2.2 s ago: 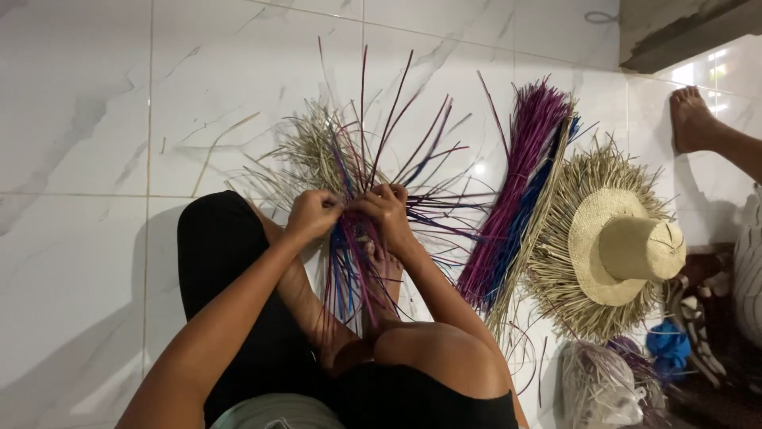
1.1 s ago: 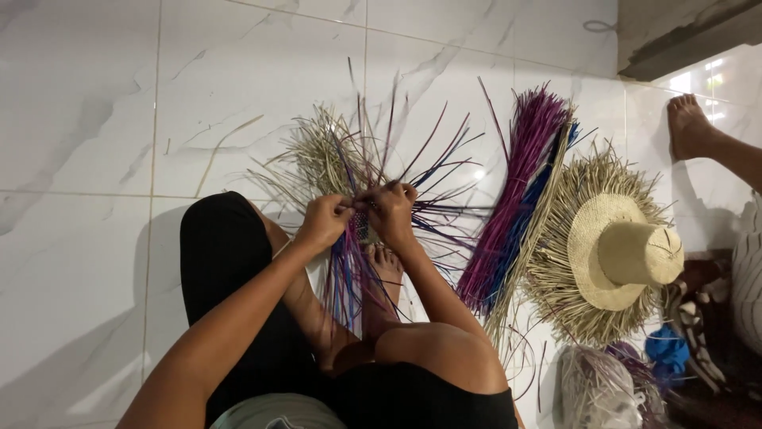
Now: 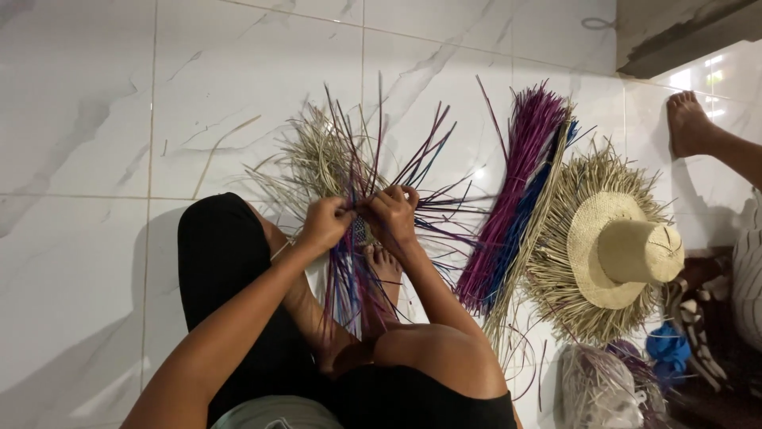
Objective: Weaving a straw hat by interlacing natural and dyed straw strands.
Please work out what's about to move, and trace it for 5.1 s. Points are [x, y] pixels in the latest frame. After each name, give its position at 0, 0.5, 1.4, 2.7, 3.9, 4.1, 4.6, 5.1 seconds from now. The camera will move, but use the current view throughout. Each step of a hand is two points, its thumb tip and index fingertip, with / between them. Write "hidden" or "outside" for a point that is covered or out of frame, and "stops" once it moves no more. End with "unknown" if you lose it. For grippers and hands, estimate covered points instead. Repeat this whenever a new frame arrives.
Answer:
partly woven straw hat with purple and blue strands: [363, 222] [365, 222] [369, 221] [373, 218] [391, 202] [390, 201] [386, 192] [396, 185]
left hand: [357, 215]/[352, 211] [348, 210]/[346, 213] [355, 209]/[351, 214] [352, 204]/[350, 212] [381, 198]/[359, 210] [380, 200]/[356, 210] [377, 177]/[354, 195] [354, 172]/[370, 226]
right hand: [357, 207]/[363, 208] [358, 209]/[362, 208] [361, 220]/[360, 218] [365, 227]/[362, 232] [418, 260]/[395, 259] [440, 192]/[446, 176] [392, 242]/[403, 210] [413, 230]/[419, 198]

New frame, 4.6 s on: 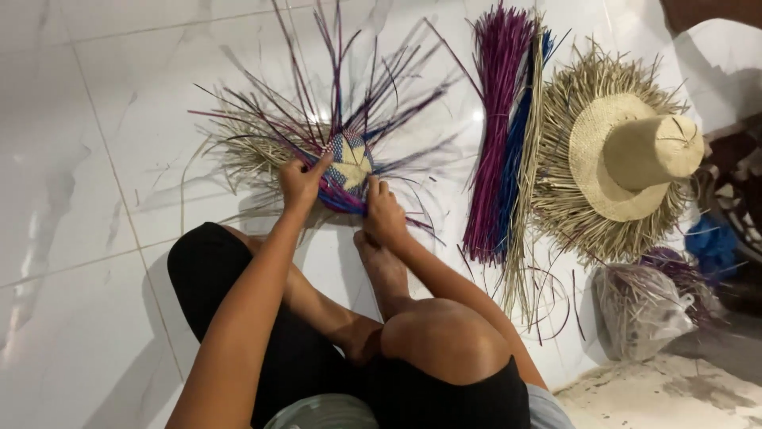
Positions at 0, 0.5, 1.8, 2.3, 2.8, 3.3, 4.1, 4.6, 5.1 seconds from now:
partly woven straw hat with purple and blue strands: [346, 167] [356, 156] [376, 182] [369, 202] [360, 201] stops
left hand: [329, 155]/[311, 180] [296, 160]/[341, 206] [344, 175]/[344, 184] [335, 195]/[327, 197] [327, 194]/[328, 198] [333, 200]/[331, 198] [343, 205]/[333, 193] [348, 205]/[342, 200] [342, 208]/[335, 204]
right hand: [370, 214]/[372, 179] [388, 197]/[384, 162] [395, 232]/[393, 201] [399, 268]/[395, 251] [347, 221]/[358, 223] [338, 230]/[350, 227] [354, 222]/[356, 214] [365, 215]/[364, 208] [375, 215]/[374, 207]

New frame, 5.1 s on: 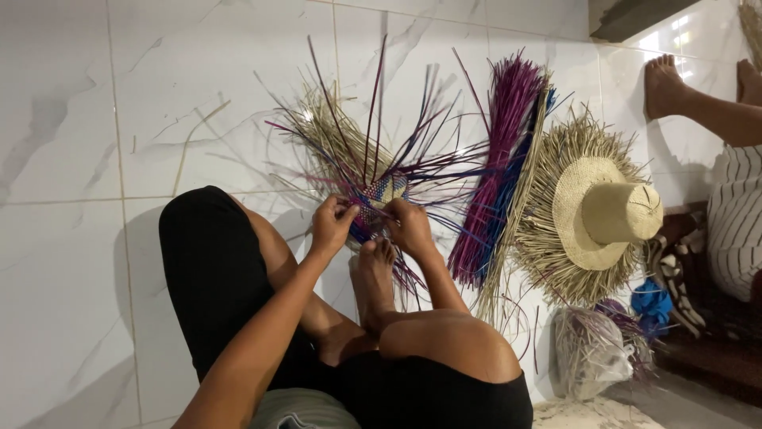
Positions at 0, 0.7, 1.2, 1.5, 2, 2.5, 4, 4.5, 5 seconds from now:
partly woven straw hat with purple and blue strands: [377, 203] [375, 206] [376, 210] [376, 203] [383, 206] [386, 206] stops
left hand: [356, 209]/[349, 204] [355, 203]/[333, 194] [366, 189]/[362, 210] [371, 203]/[356, 214] [368, 207]/[360, 209] [371, 206]/[365, 209] [378, 198]/[368, 212] [376, 199]/[368, 212] [367, 220]/[356, 215]
right hand: [386, 221]/[387, 213] [369, 252]/[378, 244] [355, 196]/[407, 181] [379, 148]/[398, 141] [377, 215]/[385, 211] [372, 205]/[370, 197] [382, 222]/[383, 221] [381, 226]/[380, 223] [378, 219]/[376, 218]

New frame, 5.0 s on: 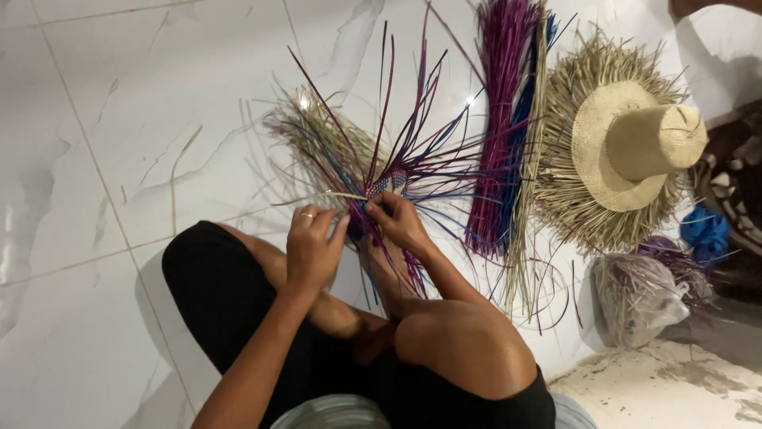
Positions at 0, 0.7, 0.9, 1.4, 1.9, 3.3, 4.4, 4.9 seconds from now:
partly woven straw hat with purple and blue strands: [380, 199] [381, 200] [381, 199] [374, 198] [370, 202] [361, 199] stops
left hand: [351, 219]/[340, 216] [366, 204]/[354, 204] [360, 205]/[351, 206] [349, 209]/[343, 206] [338, 206]/[336, 201] [340, 202]/[338, 200] stops
right hand: [368, 211]/[367, 210] [369, 216]/[365, 212] [370, 215]/[368, 210] [368, 207]/[366, 205] [366, 204]/[361, 200] [337, 193]/[346, 186] [344, 188]/[354, 182] [347, 198]/[352, 203]

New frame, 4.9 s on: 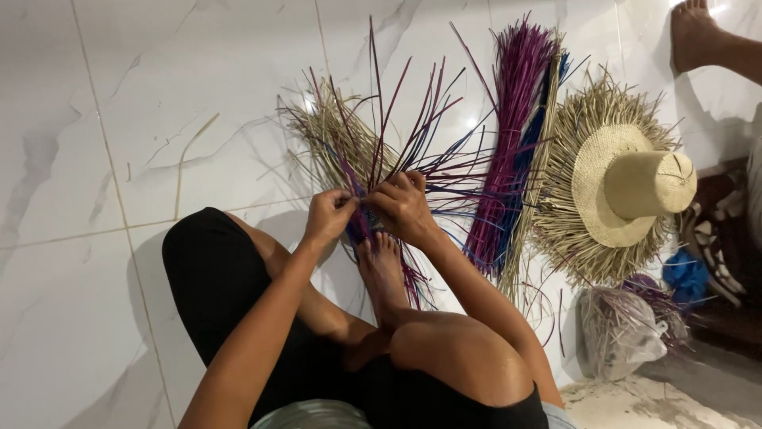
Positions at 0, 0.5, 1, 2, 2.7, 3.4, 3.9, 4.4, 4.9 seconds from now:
left hand: [358, 201]/[356, 202] [361, 202]/[361, 200] [362, 199]/[360, 209] [372, 212]/[368, 216] [370, 205]/[364, 216] [357, 208]/[344, 218] [358, 207]/[349, 217] [368, 208]/[362, 213] [378, 209]/[368, 215]
right hand: [365, 200]/[368, 206] [361, 191]/[367, 189] [365, 203]/[372, 208] [383, 202]/[382, 206] [367, 197]/[370, 194] [370, 230]/[377, 211] [374, 223]/[376, 216] [375, 190]/[376, 189] [375, 203]/[376, 201]

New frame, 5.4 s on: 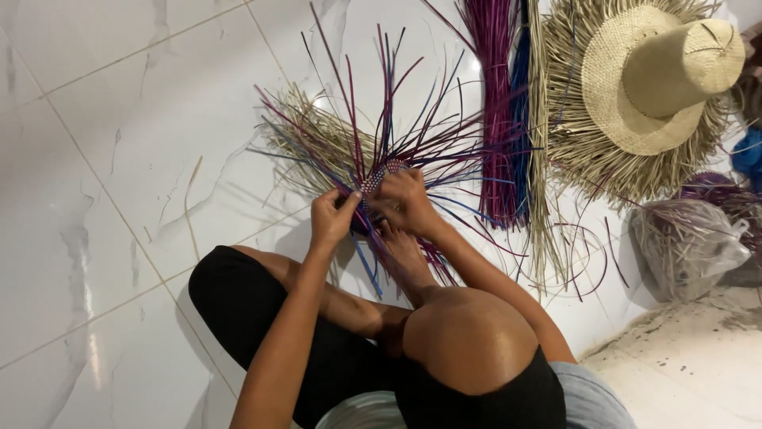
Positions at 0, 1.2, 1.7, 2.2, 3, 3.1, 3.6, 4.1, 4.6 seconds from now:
partly woven straw hat with purple and blue strands: [380, 192] [384, 200] [379, 198] [366, 203] [379, 194] [380, 194] [375, 193] [371, 192] [368, 195]
left hand: [357, 195]/[354, 204] [379, 205]/[369, 208] [381, 204]/[364, 202] [367, 192]/[358, 211] [367, 209]/[359, 203] [368, 205]/[360, 201] [358, 202]/[354, 196] [351, 199]/[348, 193] [351, 199]/[352, 197]
right hand: [365, 206]/[375, 202] [374, 201]/[369, 199] [376, 202]/[370, 198] [339, 255]/[339, 255] [369, 204]/[371, 208] [370, 204]/[372, 208] [369, 193]/[365, 192] [349, 200]/[356, 186] [348, 205]/[354, 207]

